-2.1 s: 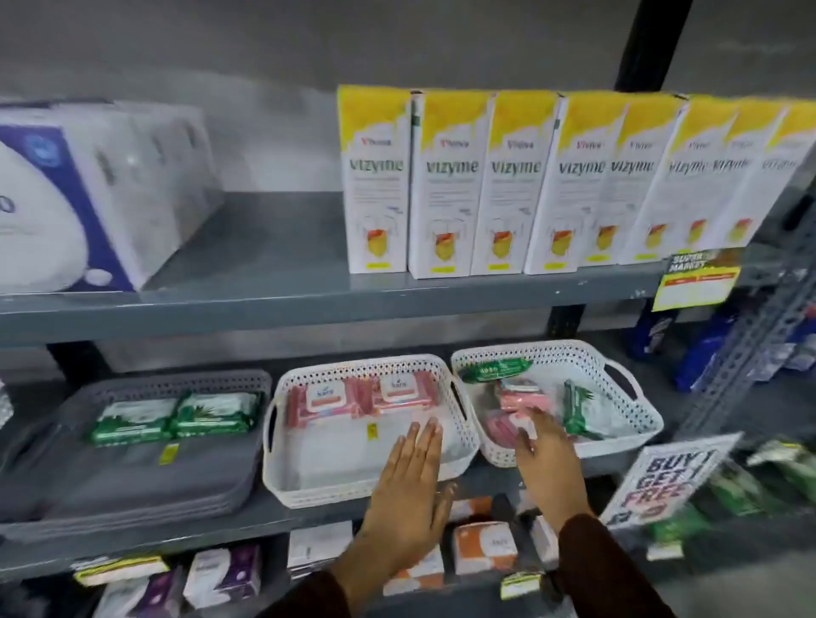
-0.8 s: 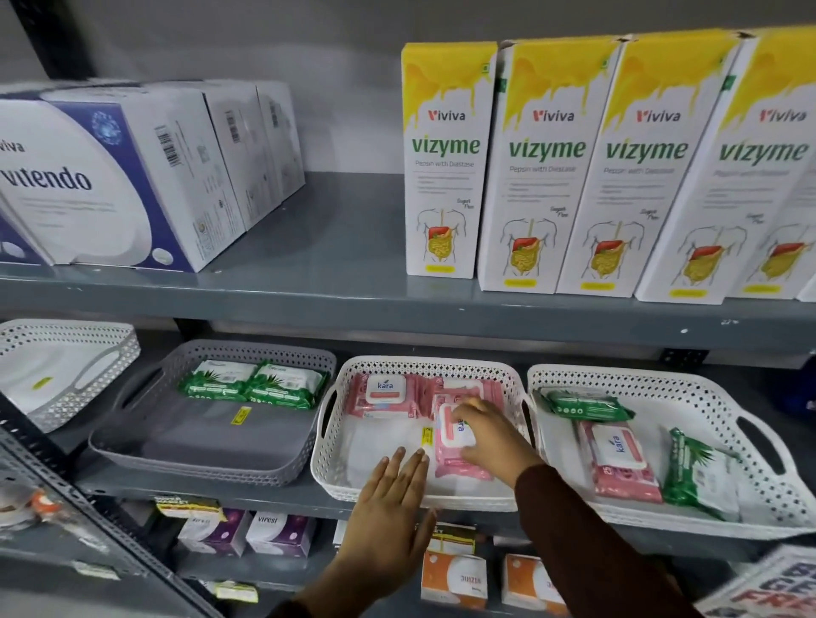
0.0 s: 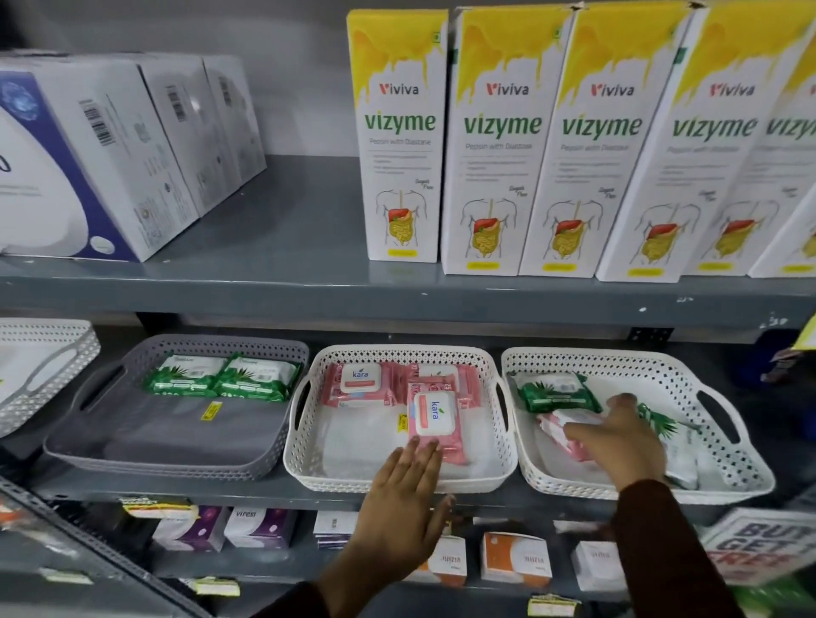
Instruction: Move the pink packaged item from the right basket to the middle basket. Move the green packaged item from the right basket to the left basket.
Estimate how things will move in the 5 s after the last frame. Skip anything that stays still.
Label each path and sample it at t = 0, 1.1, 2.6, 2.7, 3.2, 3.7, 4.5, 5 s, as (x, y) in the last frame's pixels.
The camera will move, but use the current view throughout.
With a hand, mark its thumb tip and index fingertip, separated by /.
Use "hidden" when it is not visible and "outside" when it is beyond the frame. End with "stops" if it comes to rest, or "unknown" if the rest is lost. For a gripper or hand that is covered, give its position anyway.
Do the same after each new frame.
pink Kara wipes pack: (573, 431) (360, 420) stops
green aloe wipes pack: (673, 446) (673, 446) (219, 387) (220, 385) (244, 406) stops
green aloe wipes pack: (555, 391) (555, 391) (555, 391) (555, 391) (555, 391) (536, 392) (539, 395) (189, 394)
left hand: (451, 494)/(438, 449) (425, 494)/(414, 451) (203, 477)/(204, 443) (203, 480)/(203, 446) (281, 473)/(279, 431) (461, 489)/(450, 448) (359, 480)/(351, 439) (151, 472)/(154, 444)
right hand: (572, 444)/(605, 418) (480, 409)/(484, 397) (237, 426)/(233, 394) (231, 423)/(231, 394) (343, 376)/(346, 365) (542, 407)/(536, 381) (535, 416)/(560, 396) (197, 425)/(204, 393)

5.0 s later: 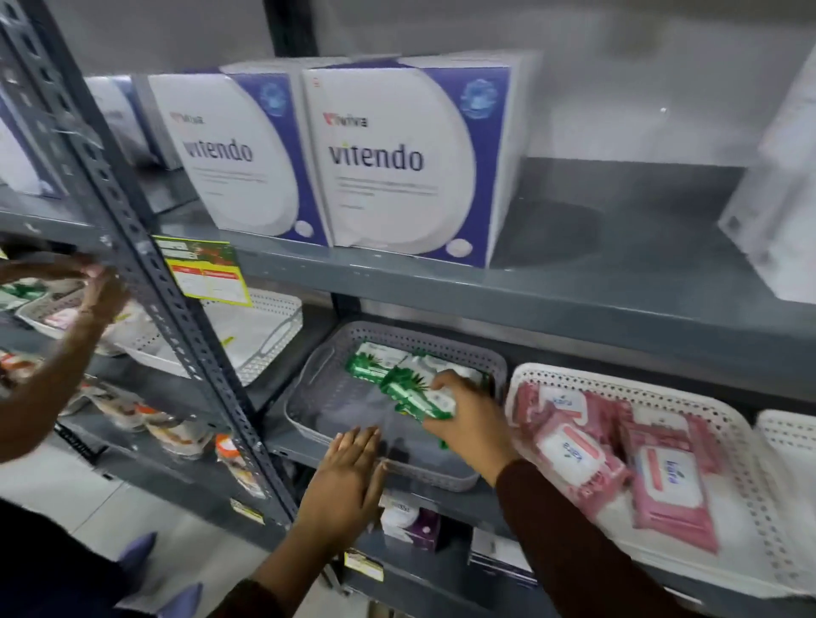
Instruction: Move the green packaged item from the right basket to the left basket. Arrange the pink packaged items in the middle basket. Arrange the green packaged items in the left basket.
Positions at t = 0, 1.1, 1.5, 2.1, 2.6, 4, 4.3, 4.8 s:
pink Kara wipes pack: (575, 459) (587, 462) (580, 462) (584, 472) (575, 476) (558, 455) stops
green aloe wipes pack: (446, 410) (446, 410) (446, 410) (446, 410) (446, 410) (434, 414) stops
green aloe wipes pack: (420, 392) (383, 392) (383, 392) (383, 392) (383, 392) (363, 396) stops
left hand: (386, 462)/(377, 432) (597, 453)/(550, 392) (603, 497)/(564, 419) (613, 473)/(563, 415) (582, 493)/(584, 436) (376, 412)/(385, 386) (375, 407)/(387, 376) (395, 377)/(395, 347)
right hand: (425, 426)/(433, 394) (659, 472)/(682, 454) (691, 533)/(670, 465) (669, 499)/(670, 454) (679, 509)/(669, 459) (424, 430)/(421, 390) (424, 429)/(415, 389) (418, 384)/(435, 357)

